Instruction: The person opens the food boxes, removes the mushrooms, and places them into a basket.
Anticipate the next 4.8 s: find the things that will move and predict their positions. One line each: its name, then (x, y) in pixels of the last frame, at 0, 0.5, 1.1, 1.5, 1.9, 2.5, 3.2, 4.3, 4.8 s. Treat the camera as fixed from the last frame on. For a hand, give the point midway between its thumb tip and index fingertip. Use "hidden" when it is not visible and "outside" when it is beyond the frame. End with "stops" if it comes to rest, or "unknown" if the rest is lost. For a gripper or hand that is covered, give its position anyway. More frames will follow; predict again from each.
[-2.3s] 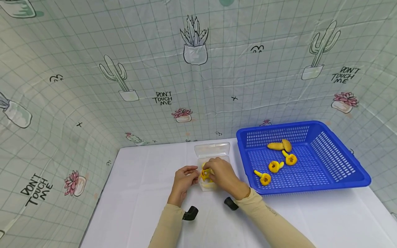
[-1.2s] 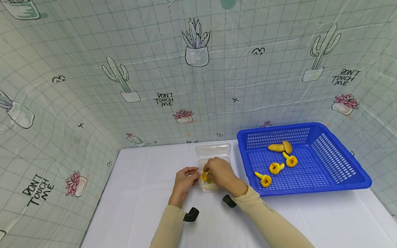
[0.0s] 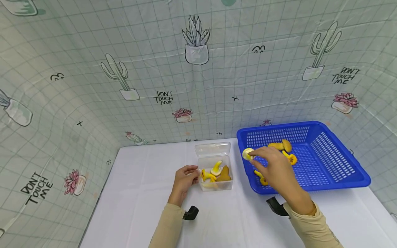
small yellow chanterelle mushroom: (249, 154) (256, 149) stops
right hand: (251, 158) (260, 154) (236, 168) (224, 171) (216, 173) (213, 176) stops

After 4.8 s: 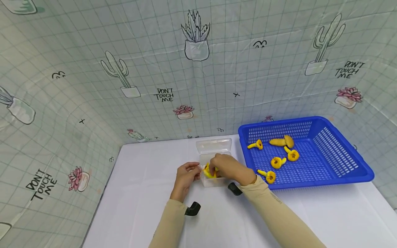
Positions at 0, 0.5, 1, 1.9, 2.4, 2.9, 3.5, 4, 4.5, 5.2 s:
small yellow chanterelle mushroom: (212, 173) (214, 168) (233, 165) (277, 152) (282, 162) (288, 173) stops
right hand: (215, 174) (222, 167) (239, 167) (281, 156) (263, 160) (233, 167) (211, 167) stops

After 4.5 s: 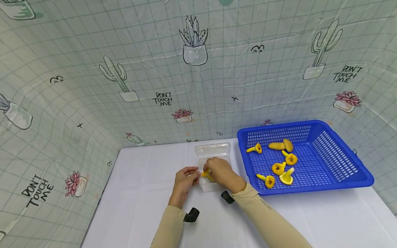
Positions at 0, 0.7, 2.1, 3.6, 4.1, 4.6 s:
small yellow chanterelle mushroom: (207, 174) (207, 175) (224, 167) (261, 170) stops
right hand: (209, 172) (208, 170) (228, 165) (271, 160) (243, 166) (224, 167)

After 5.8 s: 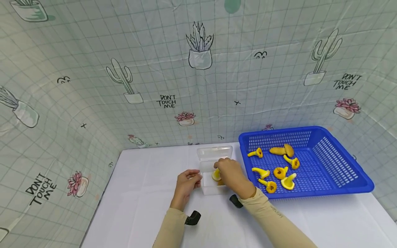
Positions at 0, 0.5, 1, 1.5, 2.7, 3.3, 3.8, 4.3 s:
small yellow chanterelle mushroom: (217, 175) (216, 176) (216, 172) (229, 170) (260, 166) (271, 164) stops
right hand: (219, 170) (220, 172) (221, 170) (235, 170) (265, 167) (271, 160) (243, 172) (228, 176)

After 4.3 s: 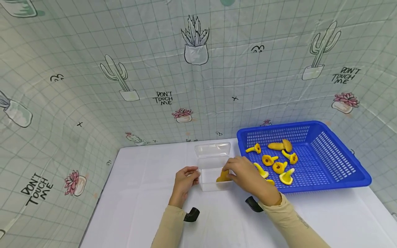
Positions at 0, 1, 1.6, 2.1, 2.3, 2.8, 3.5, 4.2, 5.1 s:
large brownish-yellow mushroom: (223, 176) (220, 178) (219, 179) (219, 179) (219, 179) (219, 179) (216, 173) (217, 168) (235, 165)
right hand: (226, 173) (221, 176) (219, 177) (220, 178) (219, 178) (220, 177) (216, 176) (217, 175) (234, 173)

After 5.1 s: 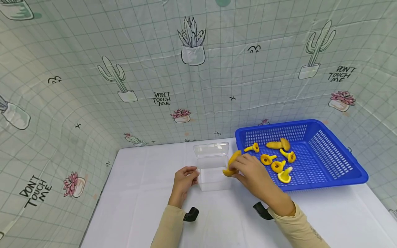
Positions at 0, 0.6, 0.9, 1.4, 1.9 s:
large brownish-yellow mushroom: (232, 164) (249, 160) (258, 160) (273, 156) (276, 162)
right hand: (232, 172) (248, 169) (255, 168) (269, 165) (277, 160)

